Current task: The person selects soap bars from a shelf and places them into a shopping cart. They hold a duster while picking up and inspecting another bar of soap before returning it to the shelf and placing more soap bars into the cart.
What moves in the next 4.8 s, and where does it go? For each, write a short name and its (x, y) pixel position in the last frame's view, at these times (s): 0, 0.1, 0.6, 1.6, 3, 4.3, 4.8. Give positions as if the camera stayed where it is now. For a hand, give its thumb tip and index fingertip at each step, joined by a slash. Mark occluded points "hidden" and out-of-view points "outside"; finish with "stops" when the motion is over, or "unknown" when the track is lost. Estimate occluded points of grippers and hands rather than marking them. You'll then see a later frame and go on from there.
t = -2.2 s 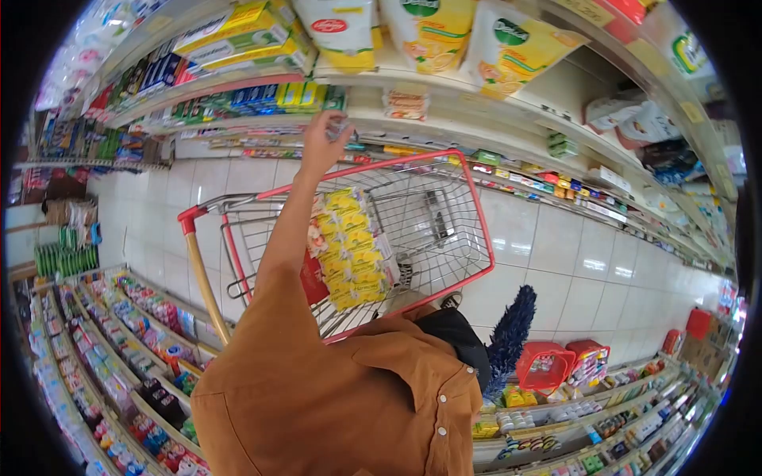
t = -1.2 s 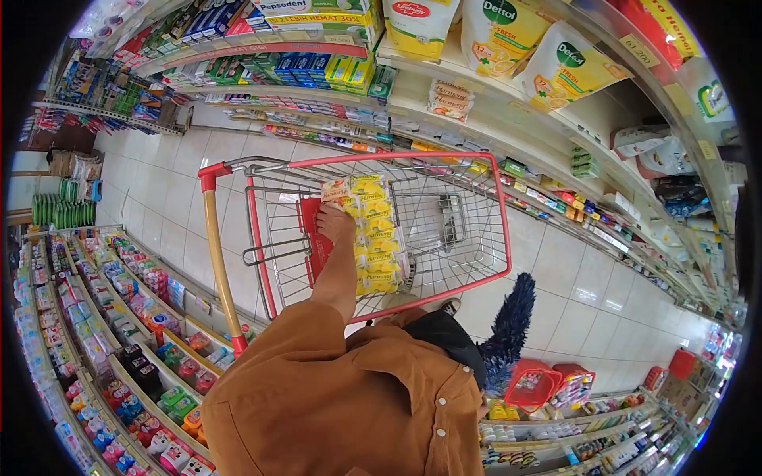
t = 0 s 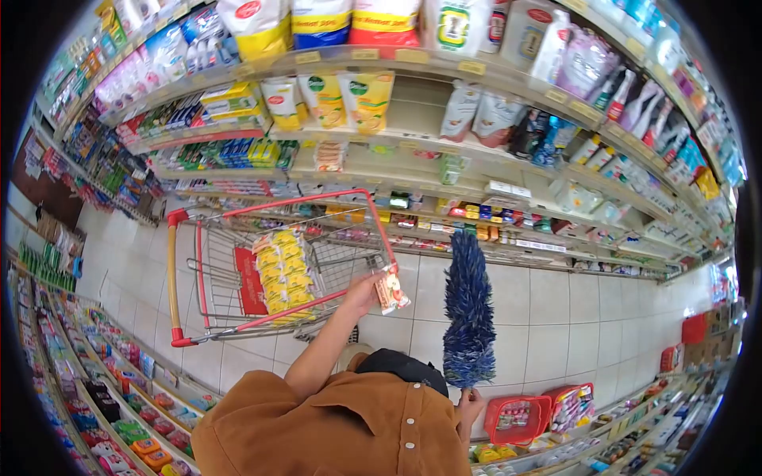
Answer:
blue feather duster: (468, 309) (471, 311) (454, 306) (450, 298) (429, 298) (406, 328) (405, 330)
orange Harmony soap bar: (391, 289) (406, 302) (419, 312) (391, 335) (320, 310) hidden hidden
left hand: (382, 273)/(389, 275) (397, 285)/(401, 286) (410, 306)/(404, 305) (361, 306)/(384, 304) (275, 292)/(328, 266) (267, 308)/(320, 279) (267, 306)/(322, 280)
right hand: (465, 387)/(463, 394) (467, 390)/(466, 397) (471, 389)/(474, 390) (474, 388)/(478, 387) (501, 377)/(502, 383) (504, 378)/(508, 374) (505, 379)/(508, 370)

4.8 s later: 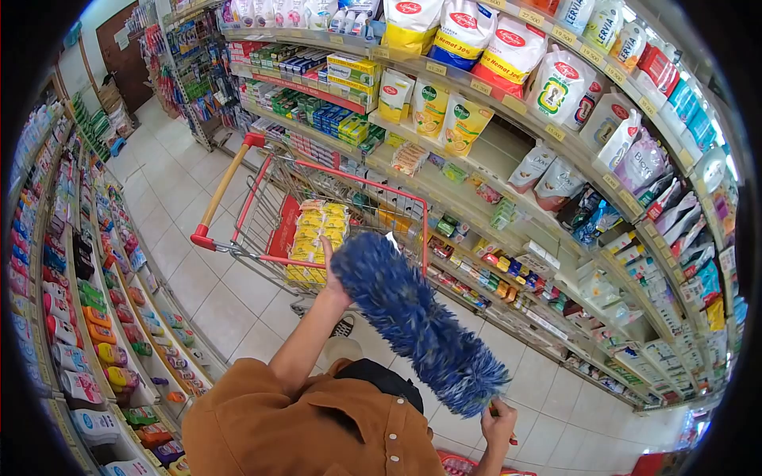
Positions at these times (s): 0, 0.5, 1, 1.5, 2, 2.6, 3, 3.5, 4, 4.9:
blue feather duster: (416, 324) (462, 308) (429, 321) (419, 324) (414, 327) (423, 321) (486, 318) (484, 360) (442, 355) (433, 356)
orange Harmony soap bar: hidden (376, 262) (367, 262) (356, 268) (356, 272) (356, 276) (380, 271) (403, 206) (408, 162) (401, 167)
left hand: (318, 236)/(376, 239) (362, 242)/(383, 245) (355, 243)/(378, 248) (343, 242)/(384, 243) (322, 247)/(370, 239) (334, 248)/(376, 243) (359, 246)/(392, 259) (400, 202)/(402, 205) (399, 164)/(404, 155) (323, 166)/(319, 165)
right hand: (486, 405)/(490, 398) (492, 398)/(497, 394) (476, 406)/(481, 405) (477, 408)/(482, 405) (482, 407)/(487, 407) (475, 407)/(480, 407) (480, 408)/(477, 414) (440, 411)/(428, 414) (399, 396)/(385, 404) (398, 385)/(383, 395)

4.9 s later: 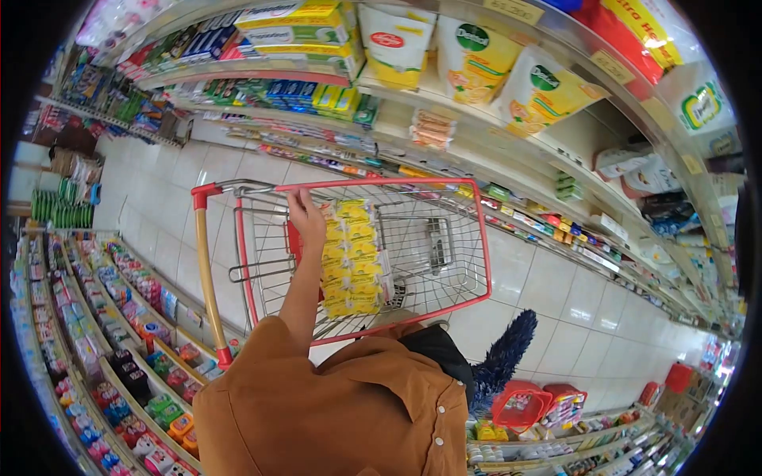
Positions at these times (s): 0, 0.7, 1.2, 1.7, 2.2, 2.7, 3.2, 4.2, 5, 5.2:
blue feather duster: (501, 362) (500, 364) (517, 340) (528, 313) (529, 353) (512, 369) (507, 375) (492, 385) (504, 380) (507, 376)
orange Harmony soap bar: (326, 209) (323, 212) (341, 232) (433, 273) (468, 336) (457, 357) (446, 375) hidden (443, 391) (449, 399)
left hand: (316, 190)/(310, 187) (328, 224)/(322, 208) (351, 230)/(345, 224) (431, 272)/(436, 261) (441, 325)/(482, 331) (421, 368)/(477, 340) (400, 383)/(461, 347) (390, 401)/(461, 370) (400, 409)/(462, 367) (424, 409)/(466, 374)
right hand: (471, 402)/(459, 409) (469, 407)/(457, 414) (481, 401)/(471, 408) (516, 406)/(515, 408) (549, 430)/(553, 428) (540, 435)/(544, 433) (537, 438)/(540, 437) (539, 442)/(543, 438) (540, 437)/(545, 435) (542, 433)/(547, 429)

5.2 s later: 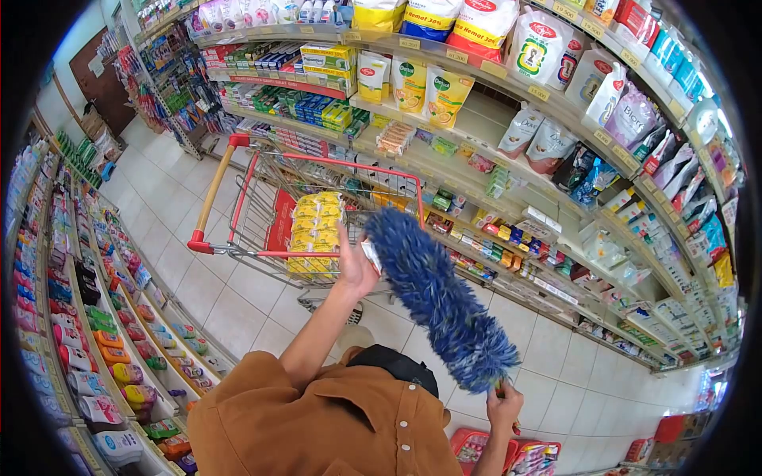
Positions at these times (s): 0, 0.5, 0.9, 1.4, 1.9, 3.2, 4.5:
blue feather duster: (438, 301) (465, 294) (447, 299) (437, 302) (449, 299) (475, 298) (382, 373)
orange Harmony soap bar: (370, 255) (404, 248) (394, 251) (392, 250) (389, 249) (408, 189) hidden
left hand: (345, 223)/(384, 220) (401, 242)/(399, 233) (393, 235)/(414, 241) (361, 222)/(404, 224) (357, 223)/(403, 226) (414, 190)/(415, 188) (402, 109)/(401, 97)
right hand: (494, 384)/(500, 381) (493, 385)/(497, 384) (490, 389)/(497, 385) (486, 390)/(493, 385) (492, 390)/(498, 386) (454, 368)/(452, 374) (348, 390)/(343, 402)

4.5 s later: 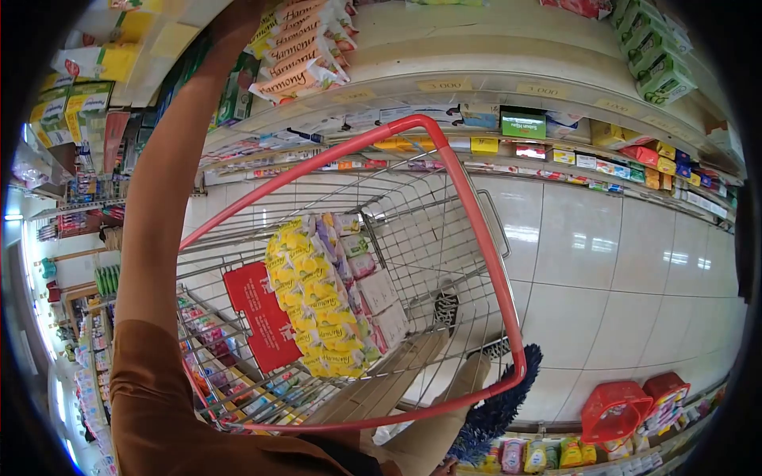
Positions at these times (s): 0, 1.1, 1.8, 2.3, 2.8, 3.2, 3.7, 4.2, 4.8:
blue feather duster: (494, 408) (485, 407) (487, 408) (502, 413) (528, 438) (542, 428) (569, 403) (551, 422) (494, 403)
yellow Harmony soap bar: (294, 238) (294, 238) (294, 238) (294, 238) (294, 238) (294, 238) (291, 234) (282, 238) (262, 275)
red-rimmed wire shopping cart: (351, 286) (351, 286) (351, 286) (351, 286) (351, 286) (351, 286) (332, 290) (320, 294) (270, 280)
left hand: outside outside outside (220, 44)/(215, 27) (239, 332)/(220, 314) (275, 284)/(255, 267) (297, 238)/(264, 234) (287, 248)/(258, 233) (248, 280)/(258, 274)
right hand: (449, 457)/(448, 460) (439, 451)/(435, 452) (441, 453)/(439, 454) (459, 466)/(457, 463) (503, 468)/(504, 463) (515, 458)/(511, 450) (556, 403)/(535, 399) (522, 392)/(509, 385) (402, 382)/(402, 370)

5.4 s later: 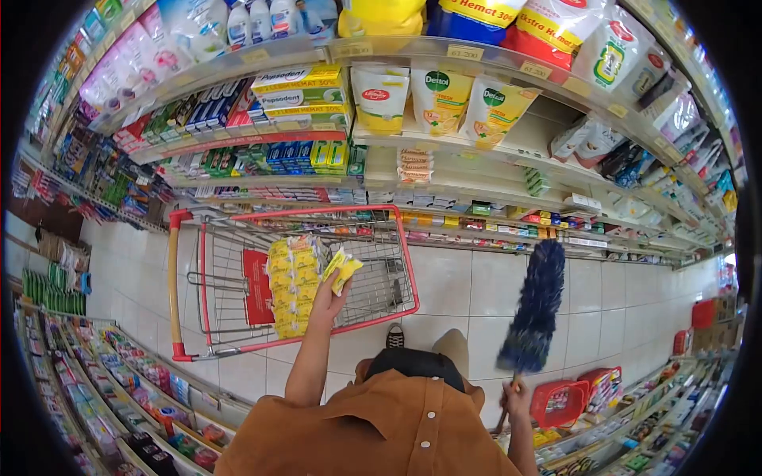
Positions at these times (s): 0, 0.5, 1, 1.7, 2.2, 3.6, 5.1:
blue feather duster: (535, 309) (504, 261) (489, 249) (459, 235) (420, 240) (401, 270) (399, 253)
yellow Harmony soap bar: (342, 269) (419, 205) (405, 211) (382, 220) (323, 236) (326, 240) hidden
left hand: (334, 269)/(340, 264) (398, 198)/(418, 190) (398, 199)/(439, 185) (330, 224)/(385, 190) (266, 237)/(321, 204) (297, 221)/(330, 213) (268, 220)/(318, 204)
right hand: (504, 384)/(508, 388) (529, 367)/(533, 374) (556, 319)/(561, 320) (548, 303)/(552, 305) (520, 316)/(524, 316) (479, 352)/(485, 353) (482, 336)/(485, 330)

